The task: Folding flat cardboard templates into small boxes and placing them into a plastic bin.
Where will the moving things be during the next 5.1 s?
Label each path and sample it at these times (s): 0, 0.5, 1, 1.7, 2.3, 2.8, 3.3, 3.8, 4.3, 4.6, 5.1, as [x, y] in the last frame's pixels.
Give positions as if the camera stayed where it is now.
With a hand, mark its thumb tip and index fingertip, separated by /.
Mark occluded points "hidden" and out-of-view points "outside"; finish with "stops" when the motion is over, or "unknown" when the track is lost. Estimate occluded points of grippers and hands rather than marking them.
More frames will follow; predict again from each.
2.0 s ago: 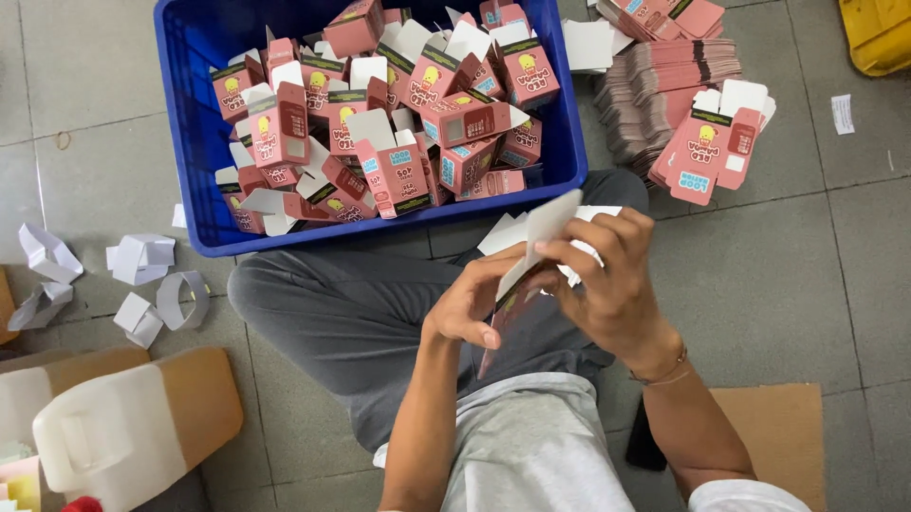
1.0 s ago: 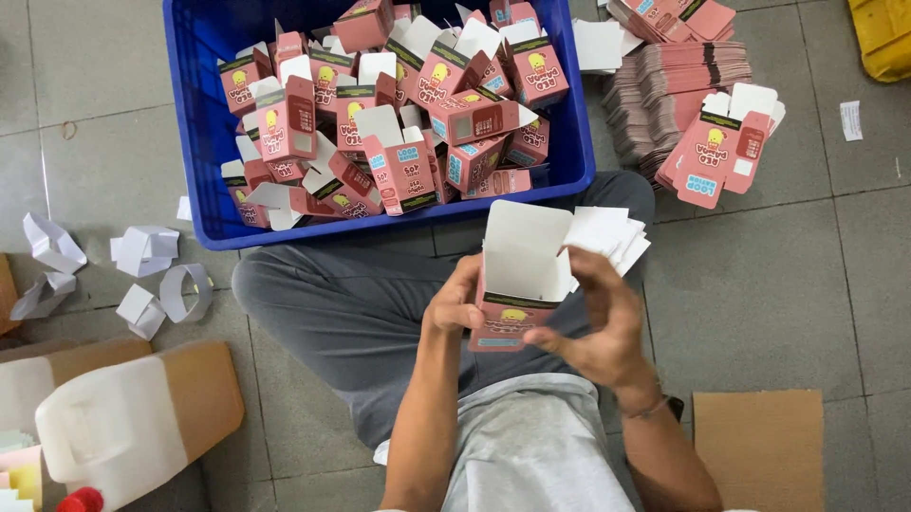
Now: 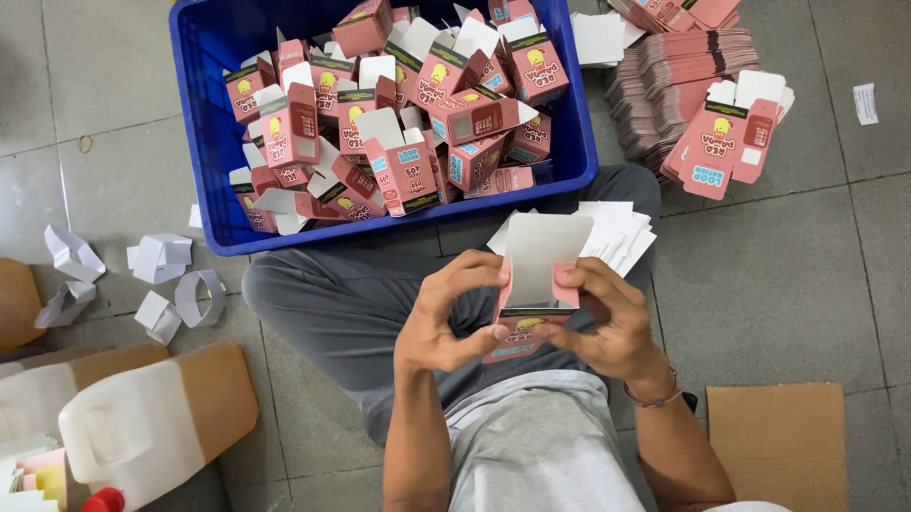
pink printed carton: [535, 292] [528, 307] [532, 340] [533, 344] [539, 342] [535, 336] [539, 337] [536, 334] [535, 344] [542, 350] [545, 345]
left hand: [511, 329]/[512, 276] [507, 318]/[509, 299] [505, 306]/[509, 294] [518, 308]/[511, 290] [507, 294]/[523, 285] [542, 311]/[531, 281] [541, 292]/[537, 282] [533, 296]/[539, 286] [531, 305]/[539, 290] [536, 317]/[544, 288] [542, 328]/[543, 298]
right hand: [530, 326]/[554, 272] [532, 338]/[547, 286] [536, 337]/[569, 285] [537, 334]/[546, 293] [541, 339]/[555, 277] [530, 335]/[549, 291] [536, 330]/[547, 277] [531, 326]/[542, 277] [539, 342]/[546, 293] [548, 330]/[554, 297] [551, 331]/[557, 298]

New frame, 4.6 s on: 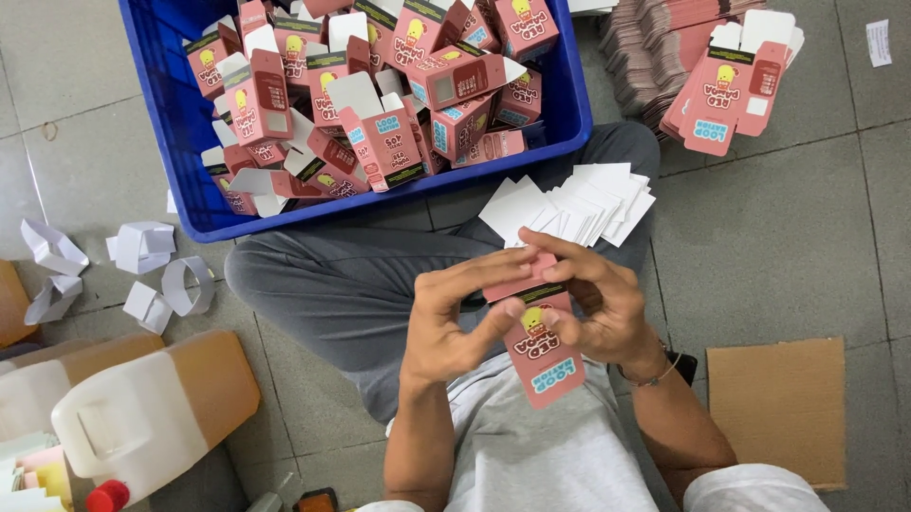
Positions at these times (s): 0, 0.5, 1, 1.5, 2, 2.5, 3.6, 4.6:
pink printed carton: [535, 333] [533, 324] [495, 328] [494, 315] [477, 340] [464, 335] [583, 286] [552, 310]
left hand: [527, 300]/[535, 270] [534, 311]/[535, 279] [529, 297]/[505, 252] [517, 296]/[504, 255] [512, 304]/[503, 260] [512, 292]/[503, 258] [520, 300]/[526, 246] [523, 242]/[490, 208]
right hand: [542, 311]/[548, 276] [546, 312]/[552, 276] [543, 289]/[549, 257] [537, 283]/[545, 258] [514, 299]/[503, 267] [518, 288]/[503, 259] [600, 243]/[584, 236] [596, 210]/[600, 207]

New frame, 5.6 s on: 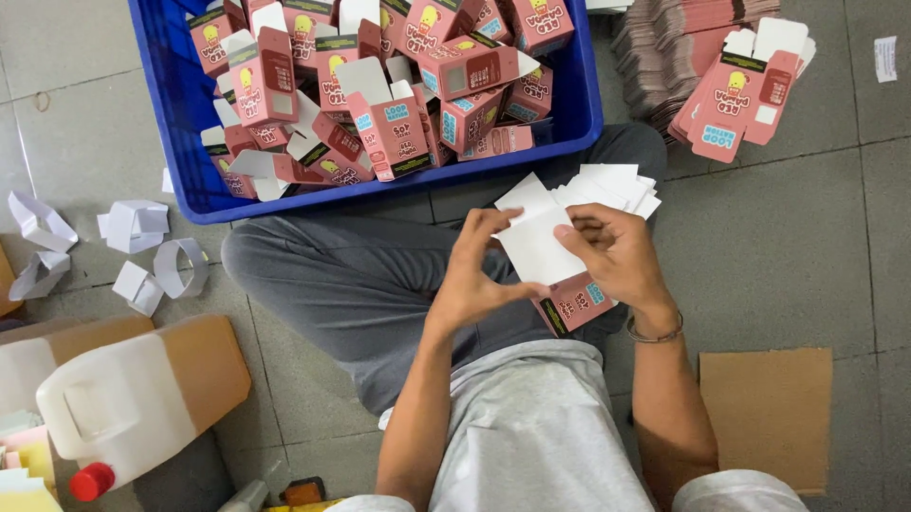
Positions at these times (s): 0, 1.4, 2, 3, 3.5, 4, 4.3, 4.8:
white paper insert card: [539, 235] [531, 286] [532, 283] [529, 256] [527, 265] [531, 271] [542, 264] [523, 247]
left hand: [549, 294]/[526, 210] [516, 268]/[518, 264] [512, 265]/[529, 262] [523, 311]/[490, 226] [516, 305]/[515, 269] [524, 293]/[521, 283] [526, 278]/[493, 274] [525, 275]/[504, 232]
right hand: [563, 231]/[563, 218] [554, 274]/[553, 263] [550, 260]/[536, 254] [543, 293]/[543, 264] [545, 300]/[548, 265] [541, 299]/[551, 289] [550, 280]/[572, 259] [577, 270]/[598, 229]

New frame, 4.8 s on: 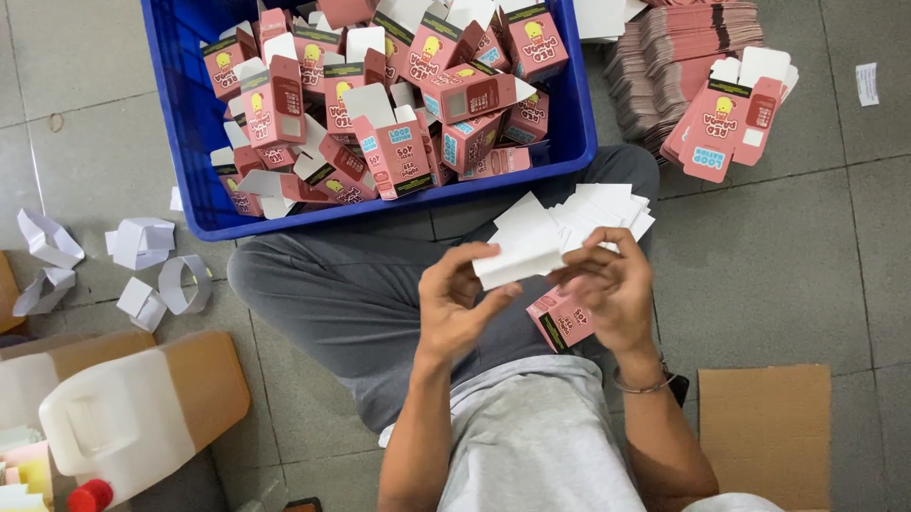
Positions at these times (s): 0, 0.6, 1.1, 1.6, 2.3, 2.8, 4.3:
pink printed carton: [562, 316] [579, 323] [593, 299] [556, 276] [533, 275] [545, 273] [439, 152]
white paper insert card: [518, 262] [462, 240] [455, 252] [489, 303] [541, 289] [554, 274] hidden
left hand: [520, 288]/[499, 248] [469, 269]/[439, 226] [455, 278]/[430, 236] [507, 333]/[446, 291] [559, 294]/[530, 270] [566, 298]/[546, 266] [452, 213]/[407, 159]
right hand: [570, 283]/[590, 244] [576, 303]/[611, 314] [547, 305]/[612, 272] [495, 283]/[569, 240] [492, 285]/[550, 241] [565, 301]/[563, 236] [520, 276]/[589, 225]

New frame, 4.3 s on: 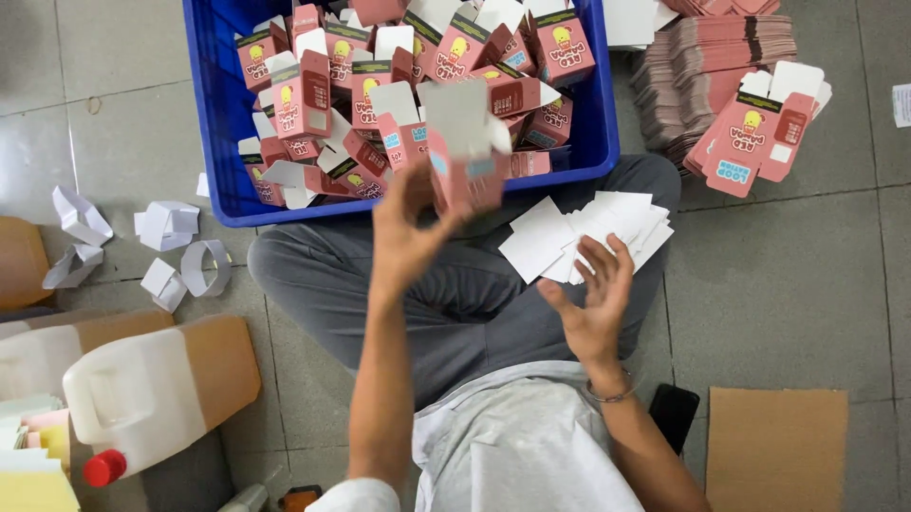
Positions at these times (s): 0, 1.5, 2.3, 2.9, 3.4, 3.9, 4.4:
pink printed carton: [464, 154] [434, 54] stops
pink printed carton: [759, 131] [780, 122] [802, 130] [569, 231] [540, 247] [549, 267] [554, 303]
left hand: [472, 215]/[431, 159] [505, 275]/[498, 262] [516, 292]/[511, 279] [552, 316]/[557, 206] [532, 331]/[534, 214] [543, 329]/[537, 273] [524, 353]/[540, 291]
right hand: [537, 281]/[610, 235] [723, 142]/[818, 133] [753, 150]/[849, 134] [533, 307]/[602, 236] [504, 340]/[562, 219] [526, 346]/[567, 233] [544, 323]/[577, 243]

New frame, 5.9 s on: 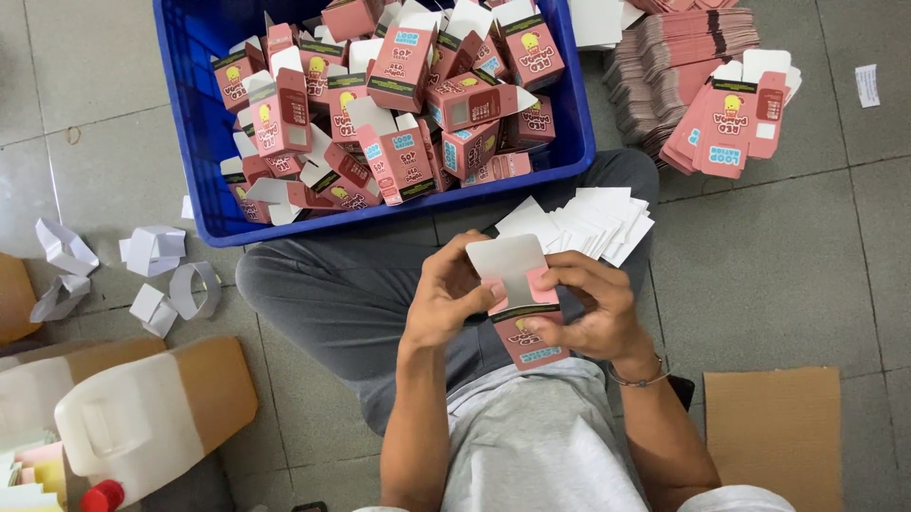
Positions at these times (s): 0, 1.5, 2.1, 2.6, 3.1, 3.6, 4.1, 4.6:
pink printed carton: [522, 306] [526, 314] [524, 326] [528, 320] [535, 313] [524, 316] [520, 308] [521, 308]
left hand: [506, 292]/[497, 254] [510, 283]/[523, 273] [514, 281]/[515, 273] [525, 291]/[523, 264] [518, 298]/[516, 273] [502, 300]/[501, 282] [502, 286]/[499, 276] [514, 298]/[515, 286]
right hand: [523, 320]/[539, 287] [526, 309]/[538, 268] [514, 313]/[525, 266] [522, 299]/[540, 266] [521, 298]/[541, 264] [514, 304]/[524, 274] [500, 313]/[508, 250] [494, 323]/[509, 272]

